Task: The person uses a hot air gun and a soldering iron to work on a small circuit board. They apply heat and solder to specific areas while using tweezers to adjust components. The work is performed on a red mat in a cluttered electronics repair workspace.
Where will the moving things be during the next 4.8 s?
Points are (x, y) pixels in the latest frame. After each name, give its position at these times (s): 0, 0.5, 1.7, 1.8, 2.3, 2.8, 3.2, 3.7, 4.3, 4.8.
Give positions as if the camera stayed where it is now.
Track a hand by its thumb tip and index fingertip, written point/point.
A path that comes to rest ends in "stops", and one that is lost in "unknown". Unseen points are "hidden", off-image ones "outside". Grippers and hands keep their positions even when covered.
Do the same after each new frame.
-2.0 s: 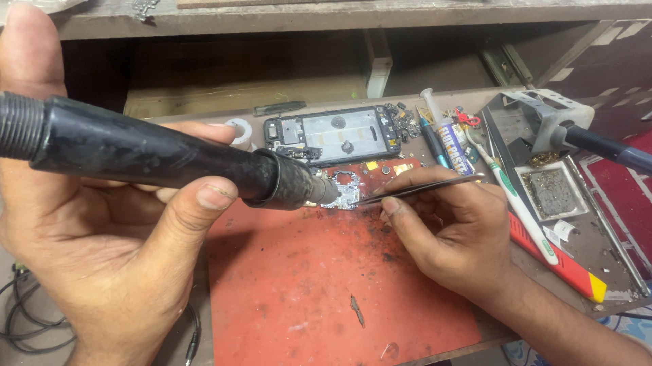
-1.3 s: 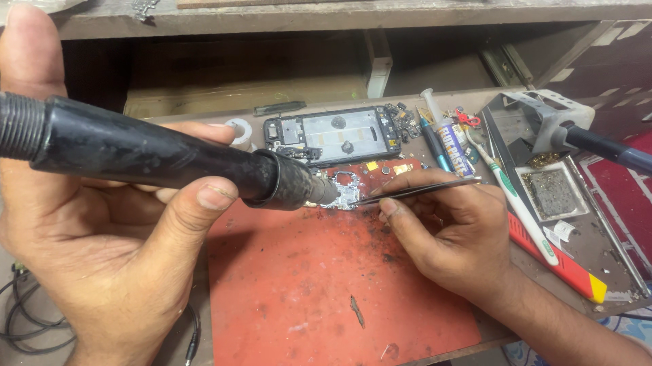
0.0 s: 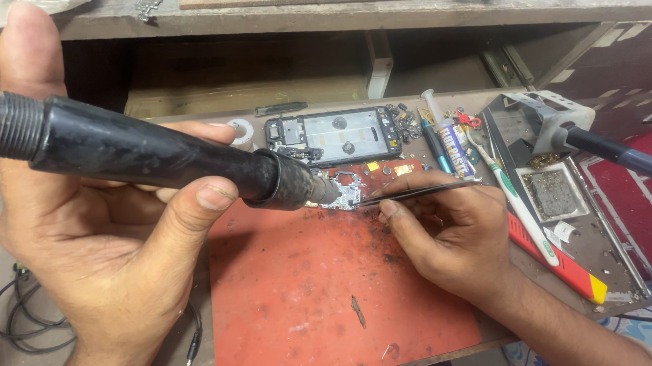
left hand: (227, 166)/(55, 54) (224, 167)/(62, 56) (215, 171)/(145, 138) (220, 168)/(144, 126) (223, 166)/(142, 126) (225, 169)/(130, 107) (223, 168)/(118, 97) (220, 174)/(82, 71) (218, 175)/(112, 98) (216, 176)/(84, 80)

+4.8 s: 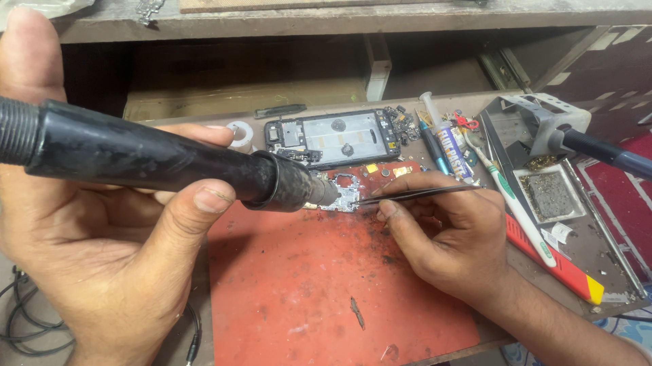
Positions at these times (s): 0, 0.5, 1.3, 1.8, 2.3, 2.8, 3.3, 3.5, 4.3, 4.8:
black hot air gun: (166, 160) (170, 161) (182, 164) (191, 167) (211, 169) (212, 170) stops
left hand: (218, 178)/(87, 82) (227, 172)/(57, 51) (240, 173)/(67, 49) (251, 181)/(83, 50) (267, 194)/(118, 66) (266, 195)/(118, 71) (274, 193)/(120, 57) (276, 194)/(122, 61) (275, 193)/(127, 62) (274, 195)/(129, 67)

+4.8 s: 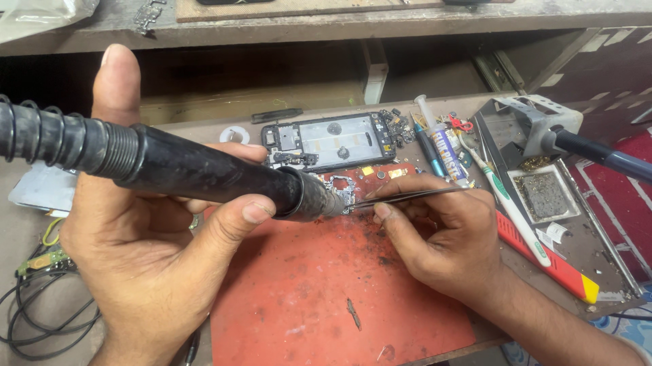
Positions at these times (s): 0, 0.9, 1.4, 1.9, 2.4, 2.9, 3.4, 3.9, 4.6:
black hot air gun: (210, 174) (206, 174) (203, 173) (207, 173) (204, 173) (209, 173) (201, 172) (184, 163) (191, 170)
left hand: (267, 197)/(123, 74) (259, 199)/(115, 83) (257, 196)/(108, 77) (263, 194)/(112, 67) (263, 188)/(111, 60) (266, 194)/(116, 65) (260, 188)/(110, 64) (244, 176)/(76, 53) (240, 192)/(92, 77)

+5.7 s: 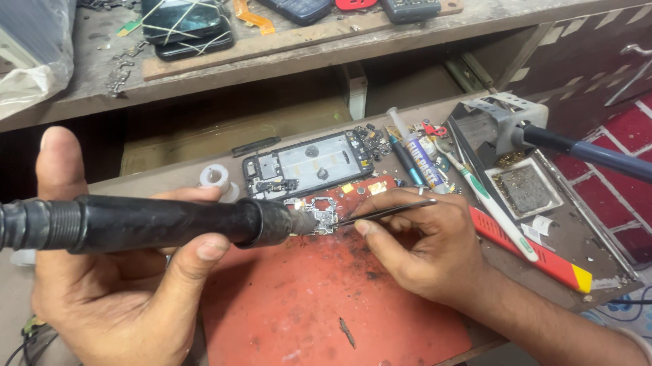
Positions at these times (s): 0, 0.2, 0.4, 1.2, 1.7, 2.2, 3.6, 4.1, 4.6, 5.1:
black hot air gun: (168, 224) (168, 227) (174, 226) (176, 229) (181, 231) (181, 226) stops
left hand: (223, 227)/(68, 145) (220, 227)/(62, 145) (218, 222)/(107, 151) (228, 228)/(75, 148) (226, 231)/(84, 151) (231, 230)/(79, 149) (226, 229)/(72, 145) (224, 230)/(73, 147) stops

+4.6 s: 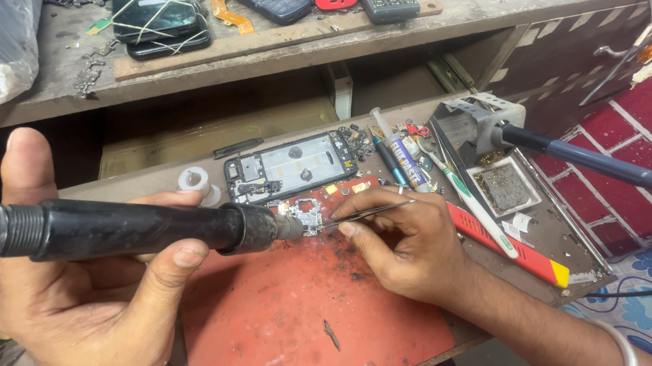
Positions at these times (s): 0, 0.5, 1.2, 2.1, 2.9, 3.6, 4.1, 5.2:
left hand: (199, 229)/(31, 146) (199, 229)/(34, 145) (203, 231)/(32, 145) (203, 229)/(31, 139) (201, 230)/(33, 139) (203, 229)/(37, 145) (198, 223)/(32, 140) (211, 227)/(59, 134)
right hand: (354, 227)/(347, 224) (352, 227)/(345, 222) (352, 227)/(348, 222) (352, 225)/(349, 225) (353, 225)/(346, 221) (352, 224)/(349, 225) (354, 222)/(347, 212) (358, 221)/(346, 206)

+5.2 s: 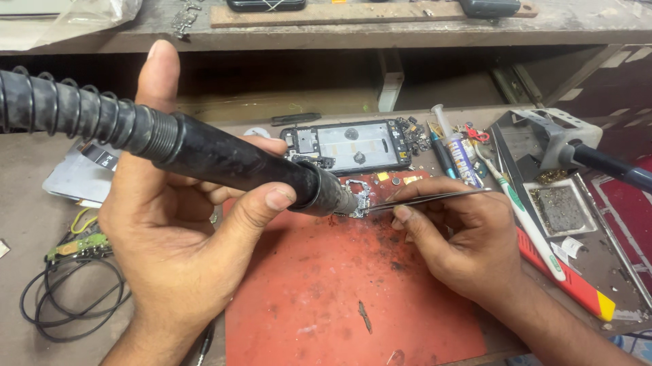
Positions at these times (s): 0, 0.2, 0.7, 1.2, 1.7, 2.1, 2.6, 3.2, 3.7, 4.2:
black hot air gun: (234, 163) (233, 163) (233, 164) (222, 161) (189, 157) (193, 157) (192, 159) (192, 160) (192, 161) (197, 161)
metal tweezers: (426, 198) (426, 199) (425, 200) (425, 202) (426, 201) (440, 195) (488, 157) (444, 176) (441, 178) (439, 179)
left hand: (289, 185)/(171, 62) (282, 191)/(168, 76) (288, 185)/(166, 64) (276, 182)/(137, 67) (249, 168)/(144, 106) (253, 166)/(148, 110) (247, 171)/(149, 125) (241, 178)/(153, 138) (242, 180)/(151, 136) (248, 178)/(152, 120)
right hand: (409, 213)/(400, 196) (406, 212)/(400, 197) (407, 213)/(399, 199) (405, 214)/(399, 198) (406, 213)/(399, 198) (411, 207)/(408, 191) (458, 168)/(454, 153) (421, 188)/(419, 171) (419, 187)/(414, 173) (415, 195)/(410, 173)

